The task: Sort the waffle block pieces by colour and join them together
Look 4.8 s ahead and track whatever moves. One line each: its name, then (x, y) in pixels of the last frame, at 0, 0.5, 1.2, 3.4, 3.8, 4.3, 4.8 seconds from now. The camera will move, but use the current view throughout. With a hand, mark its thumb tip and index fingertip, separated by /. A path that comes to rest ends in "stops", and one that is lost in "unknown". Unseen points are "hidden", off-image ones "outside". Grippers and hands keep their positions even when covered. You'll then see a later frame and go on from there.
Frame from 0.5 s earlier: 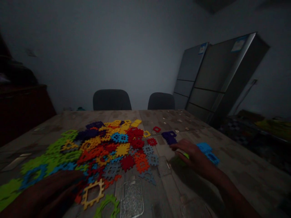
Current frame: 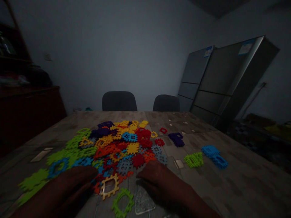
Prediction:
green square waffle frame with round hole: (123, 203) (123, 203) (123, 203) hidden (191, 157) (193, 161) (191, 162)
right hand: (143, 183)/(140, 186) (151, 174)/(147, 180) (151, 170)/(145, 175) (199, 141)/(194, 140) (203, 146)/(197, 148) (199, 152)/(196, 149) (195, 153)/(193, 155)

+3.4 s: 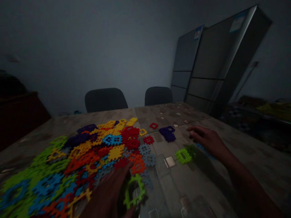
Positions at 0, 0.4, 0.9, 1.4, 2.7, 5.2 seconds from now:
right hand: (189, 135)/(184, 134) (195, 140)/(189, 142) (192, 146)/(189, 142) (188, 147)/(186, 148) (169, 126)/(170, 123) (167, 131)/(168, 128)

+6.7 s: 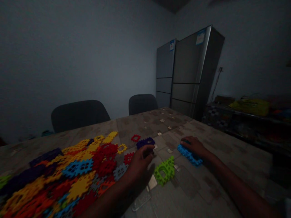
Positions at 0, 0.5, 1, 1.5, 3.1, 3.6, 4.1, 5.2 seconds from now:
left hand: (154, 156)/(155, 149) (176, 179)/(176, 166) (206, 183)/(190, 160) (204, 191)/(191, 164) unknown
right hand: (181, 143)/(181, 142) (184, 141)/(181, 140) (184, 143)/(181, 143) (189, 143)/(186, 140) (183, 158)/(181, 146) (171, 163)/(170, 152) (128, 185)/(125, 181) outside

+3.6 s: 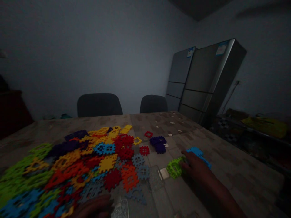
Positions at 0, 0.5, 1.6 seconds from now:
right hand: (182, 162)/(181, 152) (148, 170)/(144, 167) outside

